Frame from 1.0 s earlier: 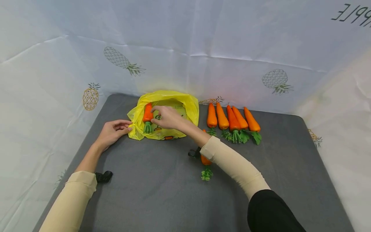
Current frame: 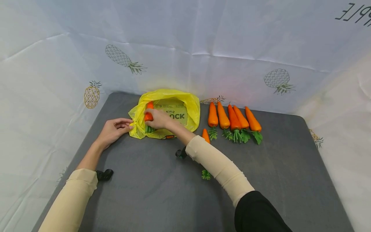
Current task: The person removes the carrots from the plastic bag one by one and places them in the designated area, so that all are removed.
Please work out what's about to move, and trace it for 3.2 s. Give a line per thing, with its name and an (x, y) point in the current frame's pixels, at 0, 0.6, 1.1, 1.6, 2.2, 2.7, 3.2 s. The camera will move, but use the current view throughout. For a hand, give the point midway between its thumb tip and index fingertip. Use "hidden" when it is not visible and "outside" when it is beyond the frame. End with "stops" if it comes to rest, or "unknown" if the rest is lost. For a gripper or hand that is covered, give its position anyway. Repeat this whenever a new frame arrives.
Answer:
orange toy carrot with green stalks: (149, 115) (156, 112) (162, 116) (165, 123) (178, 130) (195, 134) (215, 141)
right hand: (143, 118) (151, 111) (159, 118) (163, 128) (177, 136) (194, 141) (215, 147)

